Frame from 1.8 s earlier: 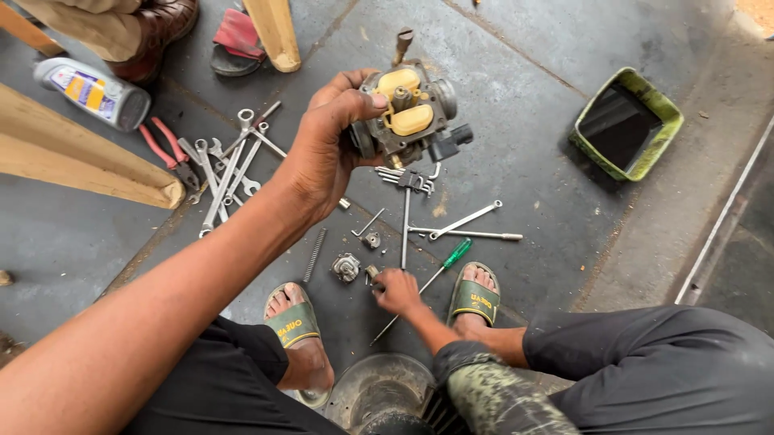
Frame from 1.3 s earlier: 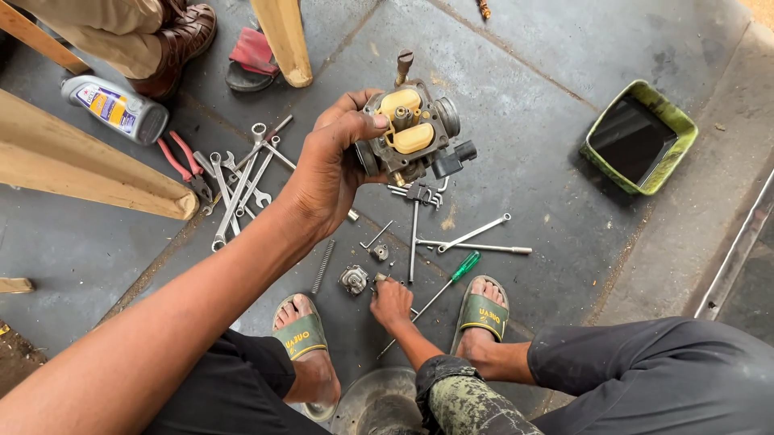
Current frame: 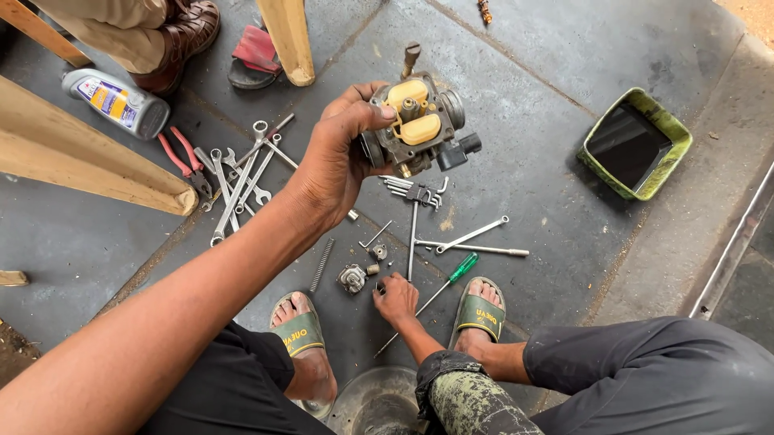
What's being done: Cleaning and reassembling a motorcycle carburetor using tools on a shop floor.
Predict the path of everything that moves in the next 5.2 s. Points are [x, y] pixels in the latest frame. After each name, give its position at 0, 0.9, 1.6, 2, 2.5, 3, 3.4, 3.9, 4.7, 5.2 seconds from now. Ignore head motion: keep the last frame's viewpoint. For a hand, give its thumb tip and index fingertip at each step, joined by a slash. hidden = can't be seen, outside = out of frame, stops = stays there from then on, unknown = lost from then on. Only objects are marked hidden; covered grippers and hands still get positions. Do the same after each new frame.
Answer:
carburetor body with yellow floats: [414, 121] [413, 116] [416, 110] [421, 112] [421, 111] [423, 114] [425, 115] [426, 115] [430, 124] [435, 135]
thin metal float pin: hidden hidden hidden hidden [417, 135] [414, 142] [415, 142] [416, 139] [431, 133] [440, 129]
left hand: [383, 112]/[395, 90] [383, 108]/[394, 86] [391, 104]/[397, 83] [397, 108]/[401, 88] [399, 108]/[400, 88] [400, 112]/[404, 92] [401, 112]/[406, 93] [403, 112]/[409, 94] [411, 120]/[415, 100] [416, 124]/[422, 107]
right hand: [375, 290]/[381, 283] [428, 205]/[435, 209] [453, 138]/[446, 132] [431, 146]/[431, 134] [424, 149]/[425, 140] [421, 159]/[434, 149] [418, 168]/[431, 156] [428, 161]/[435, 148] [414, 175]/[428, 132] [449, 136]/[458, 124]

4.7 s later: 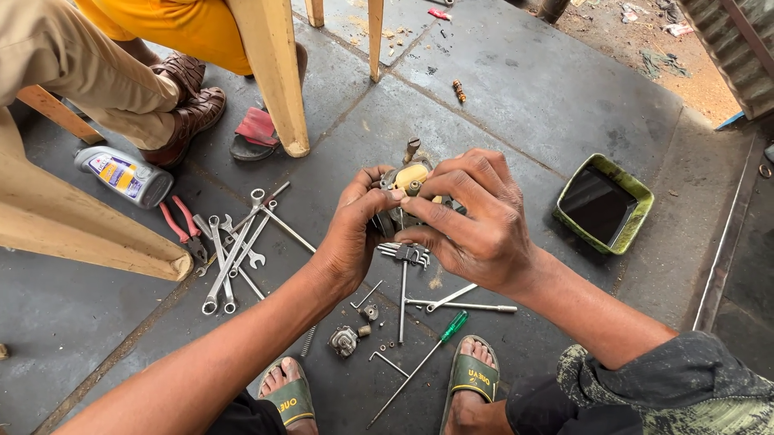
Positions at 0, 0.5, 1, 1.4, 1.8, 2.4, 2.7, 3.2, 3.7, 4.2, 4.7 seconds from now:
carburetor body with yellow floats: [409, 197] [414, 203] [439, 245] [443, 291] [449, 301] [450, 303] [450, 301] [446, 299] [445, 296] [440, 281] [438, 278]
thin metal float pin: [408, 206] [416, 203] [435, 206] [431, 262] [430, 271] [431, 274] [430, 277] [429, 280] [425, 268] [420, 256] hidden
left hand: [393, 193]/[396, 174] [397, 196]/[403, 179] [420, 243]/[426, 216] [420, 291]/[431, 251] [426, 301]/[437, 249] [428, 303]/[437, 252] [428, 303]/[439, 249] [427, 303]/[435, 257] [426, 295]/[437, 255] [418, 281]/[427, 255] [419, 258]/[432, 243]
right hand: [396, 242]/[406, 207] [424, 209]/[431, 199] [445, 198]/[445, 195] [435, 252]/[433, 252] [436, 260]/[433, 264] [435, 263]/[431, 266] [431, 269]/[427, 263] [424, 270]/[435, 264] [420, 274]/[431, 264] [425, 318]/[416, 240] [417, 299]/[418, 248]

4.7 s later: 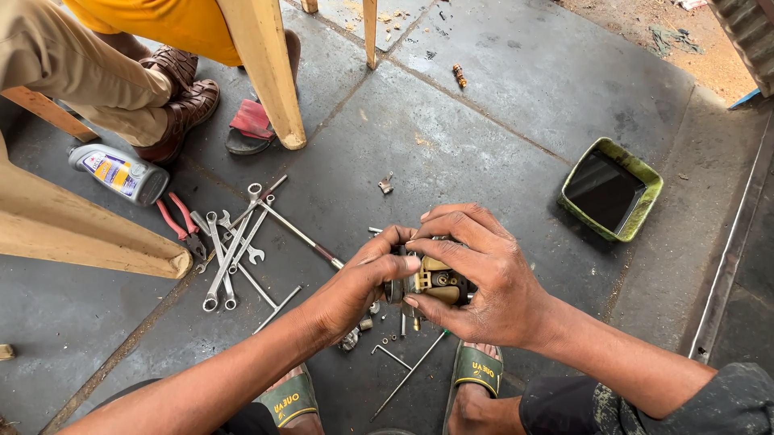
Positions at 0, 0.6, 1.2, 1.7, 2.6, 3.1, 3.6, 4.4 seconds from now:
left hand: [412, 260]/[427, 243] [411, 245]/[421, 245] [411, 233]/[420, 242] [406, 225]/[417, 242] [411, 228]/[418, 246] [412, 227]/[421, 244] [405, 223]/[420, 256] [410, 233]/[423, 239]
right hand: [411, 303]/[410, 250] [407, 302]/[411, 268] [405, 294]/[406, 262] [407, 297]/[413, 245] [407, 301]/[411, 253] [413, 300]/[424, 255] [413, 305]/[423, 263] [450, 259]/[434, 227]

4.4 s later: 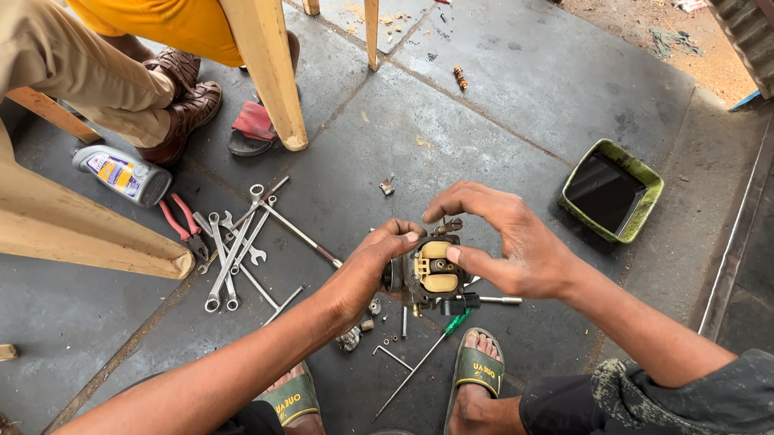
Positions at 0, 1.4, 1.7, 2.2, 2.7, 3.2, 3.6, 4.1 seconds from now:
carburetor body with yellow floats: [434, 268] [440, 242] [440, 241] [429, 234] [405, 236] [400, 240] [406, 246] [395, 252]
left hand: [411, 232]/[424, 239] [426, 264]/[417, 225] [423, 259]/[420, 222] [430, 313]/[406, 177] [417, 294]/[395, 187] [418, 282]/[387, 195] [421, 295]/[395, 202] [406, 298]/[384, 209]
right hand: [451, 258]/[435, 226] [430, 292]/[441, 194] [431, 288]/[440, 196] [424, 282]/[428, 182] [427, 276]/[407, 173] [426, 270]/[401, 187] [450, 215]/[453, 193] [409, 290]/[406, 279]

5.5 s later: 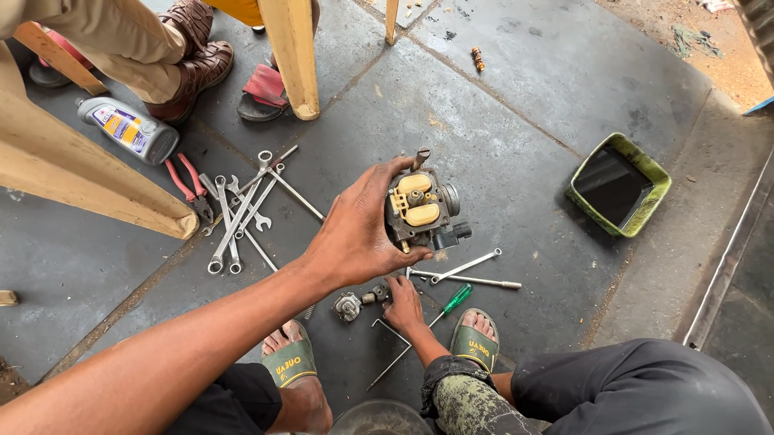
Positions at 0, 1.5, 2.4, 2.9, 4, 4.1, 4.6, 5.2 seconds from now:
carburetor body with yellow floats: [418, 204] [423, 202] [427, 207] [439, 199] [423, 235] [423, 238] [427, 240] [403, 211]
left hand: [427, 259]/[411, 160] [436, 247]/[406, 169] [430, 253]/[414, 172] [440, 247]/[427, 161] [415, 173]/[439, 191] [417, 177]/[436, 191] [409, 173]/[434, 202] [371, 151]/[390, 187]
right hand: [386, 304]/[385, 275] [398, 311]/[403, 302] [434, 214]/[441, 208] [461, 226]/[442, 157] [453, 268]/[427, 178] [454, 269]/[425, 177] [466, 257]/[433, 174] [441, 202]/[433, 187]

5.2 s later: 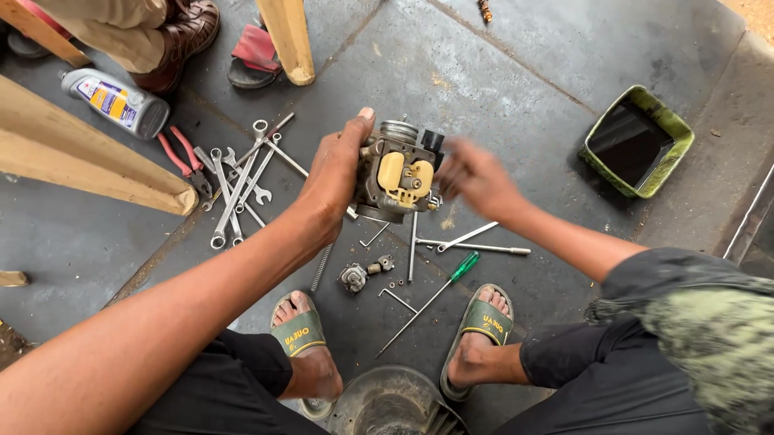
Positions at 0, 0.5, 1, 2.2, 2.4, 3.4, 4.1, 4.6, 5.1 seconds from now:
carburetor body with yellow floats: [399, 178] [395, 183] [394, 182] [415, 195] [415, 194] [446, 189] [447, 190] [443, 190] [444, 197]
metal carburetor float bowl: [352, 278] [349, 275] [370, 248] [517, 166] [512, 169] [495, 148] [479, 152] [503, 158] [518, 178]
left hand: [362, 112]/[385, 152] [357, 111]/[381, 155] [356, 113]/[375, 157] [390, 120]/[403, 160] [390, 118]/[403, 167] [417, 113]/[441, 161] [428, 113]/[442, 159] [418, 117]/[435, 165] [417, 122]/[429, 164]
right hand: [442, 167]/[434, 151] [350, 292]/[355, 260] [368, 272]/[370, 237] [523, 225]/[511, 146] [518, 234]/[508, 151] [509, 218]/[499, 129] [506, 211]/[500, 136] [532, 206]/[518, 143] [547, 213]/[515, 197]

